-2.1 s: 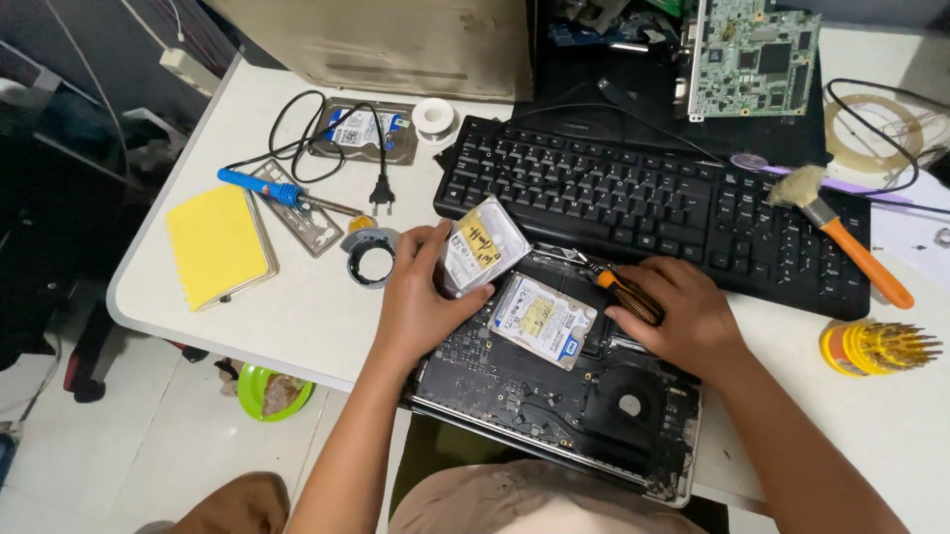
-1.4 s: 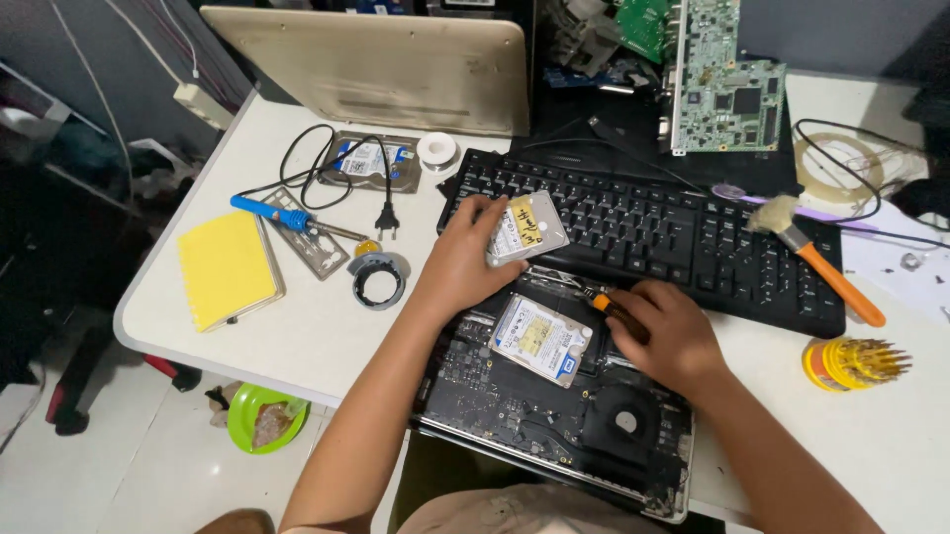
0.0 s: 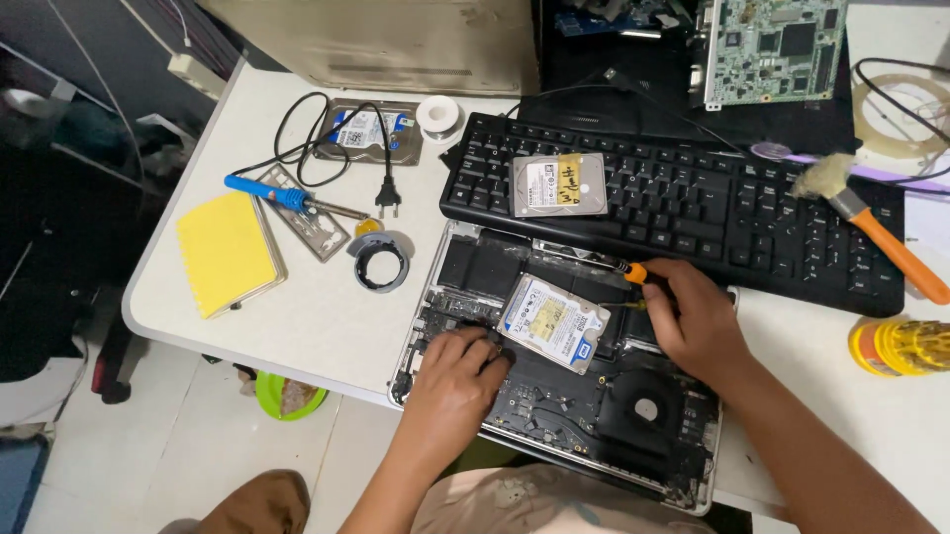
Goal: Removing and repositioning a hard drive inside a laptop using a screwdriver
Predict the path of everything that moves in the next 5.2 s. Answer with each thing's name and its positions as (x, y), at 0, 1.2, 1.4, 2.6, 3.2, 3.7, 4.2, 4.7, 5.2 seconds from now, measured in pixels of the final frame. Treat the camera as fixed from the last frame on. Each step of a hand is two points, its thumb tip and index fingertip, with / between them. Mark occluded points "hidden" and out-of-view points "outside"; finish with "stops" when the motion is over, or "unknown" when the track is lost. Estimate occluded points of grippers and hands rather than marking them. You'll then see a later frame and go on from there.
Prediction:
left hand: (493, 369)/(502, 358) (492, 332)/(488, 330) (493, 332)/(488, 328) (497, 325)/(486, 317) (487, 322)/(486, 318) (471, 345)/(474, 332) (476, 343)/(481, 340) (483, 350)/(483, 343) (487, 344)/(486, 339)

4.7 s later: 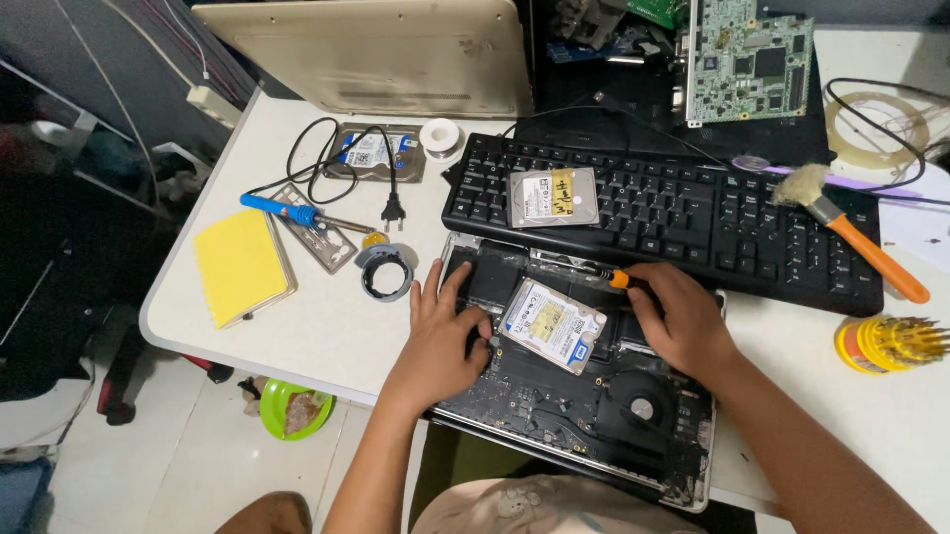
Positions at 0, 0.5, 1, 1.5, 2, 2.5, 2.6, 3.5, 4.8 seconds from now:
left hand: (483, 347)/(482, 341) (487, 341)/(486, 337) (487, 341)/(484, 334) (485, 344)/(489, 338) (482, 347)/(485, 339) (481, 345)/(484, 337) (482, 345)/(484, 336) (484, 344)/(483, 340) (521, 275)/(529, 269)

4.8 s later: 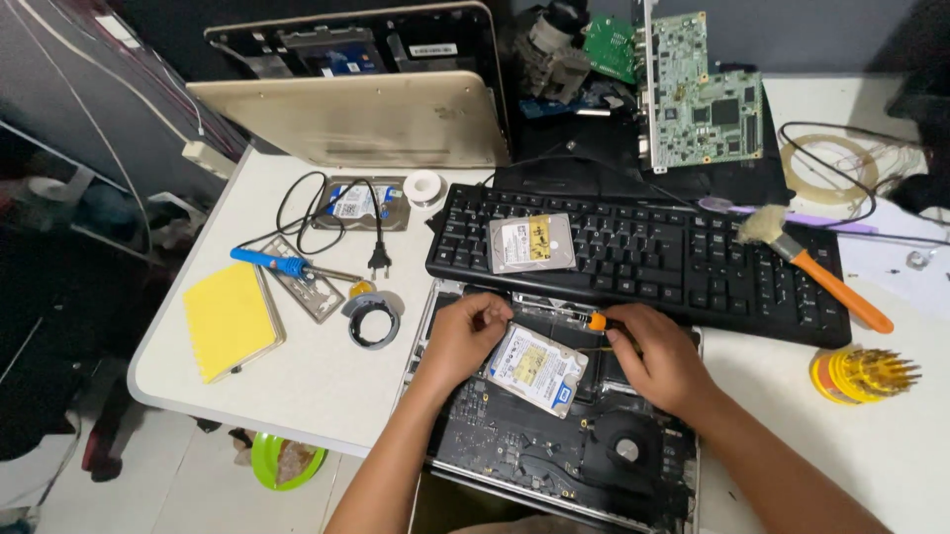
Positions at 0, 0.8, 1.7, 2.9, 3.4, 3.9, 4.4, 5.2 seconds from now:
orange and black screwdriver: (609, 325) (609, 325) (610, 325) (613, 321) (582, 289) (571, 294) (538, 315) (533, 320)
left hand: (505, 324)/(512, 318) (508, 321)/(516, 311) (502, 322)/(510, 312) (501, 316)/(507, 309) (499, 370)/(503, 323) stops
right hand: (611, 333)/(603, 314) (610, 334)/(603, 315) (612, 331)/(604, 313) (618, 329)/(609, 307) (580, 302)/(588, 271) (573, 303)/(598, 266) (538, 328)/(554, 290) (538, 330)/(551, 292)

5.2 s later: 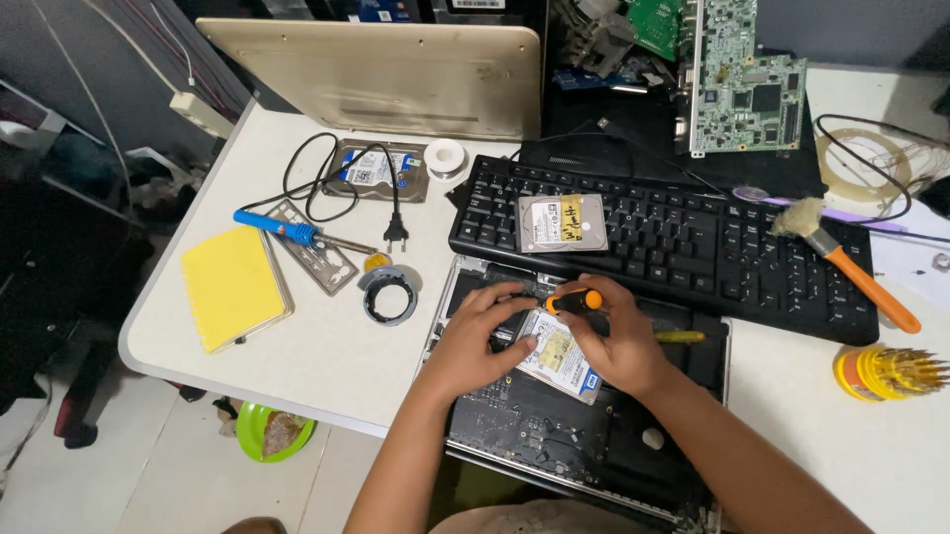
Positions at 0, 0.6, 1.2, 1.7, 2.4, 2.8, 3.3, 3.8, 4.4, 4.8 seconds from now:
orange and black screwdriver: (566, 303) (562, 303) (555, 293) (551, 276) (544, 275) (541, 275) (546, 282) stops
right hand: (569, 314)/(588, 275) (557, 315)/(573, 277) (549, 305)/(549, 276) (556, 287)/(531, 240) (520, 281)/(518, 277) (536, 282)/(545, 266) (539, 273)/(526, 245) (523, 271)/(548, 264) (543, 275)/(540, 271) (523, 281)/(516, 279)

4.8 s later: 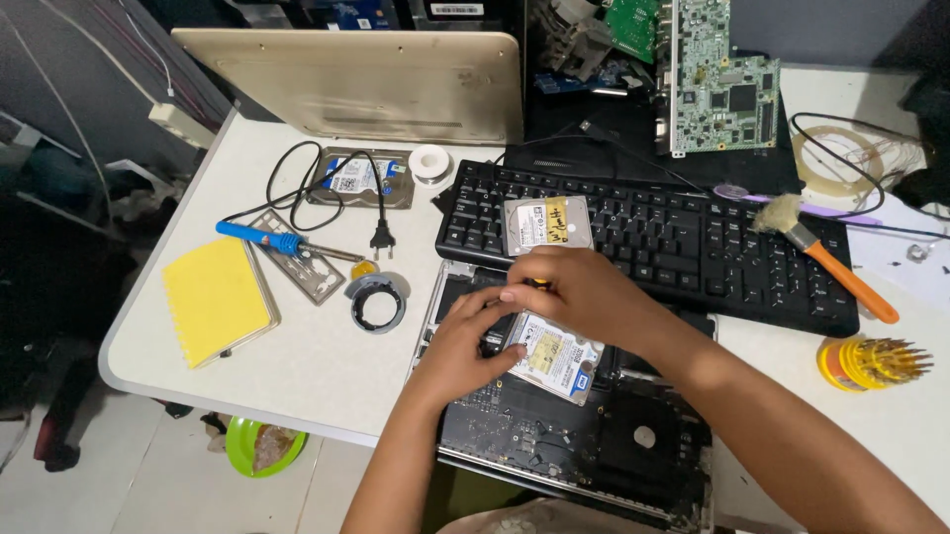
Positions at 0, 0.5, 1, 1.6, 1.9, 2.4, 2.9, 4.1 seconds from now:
right hand: (508, 288)/(502, 285) (509, 282)/(533, 273) (535, 300)/(514, 262) (525, 289)/(527, 252) (537, 298)/(522, 250) (557, 288)/(526, 254) (527, 296)/(526, 273) (521, 290)/(516, 253)

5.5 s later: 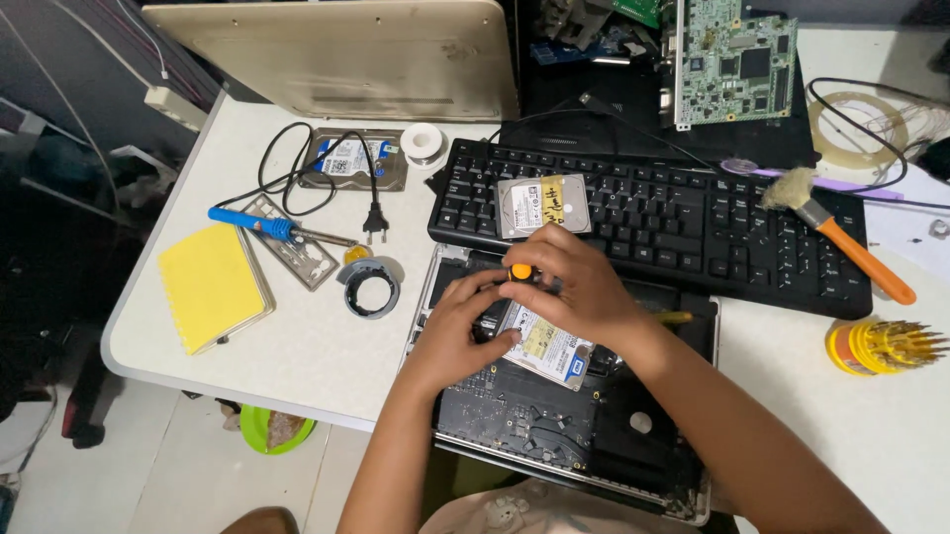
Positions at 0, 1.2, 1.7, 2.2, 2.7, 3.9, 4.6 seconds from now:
orange and black screwdriver: (520, 276) (533, 266) (526, 269) (534, 267) (527, 266) (591, 240) (650, 258)
left hand: (516, 340)/(515, 296) (512, 341)/(518, 295) (512, 340)/(518, 292) (515, 339)/(516, 292) (511, 339)/(516, 292) (514, 341)/(522, 299) (544, 390)/(553, 303)
right hand: (504, 286)/(502, 263) (523, 256)/(520, 227) (522, 267)/(507, 242) (510, 278)/(498, 238) (512, 274)/(515, 266) (590, 215)/(597, 213) (664, 235)/(663, 240)

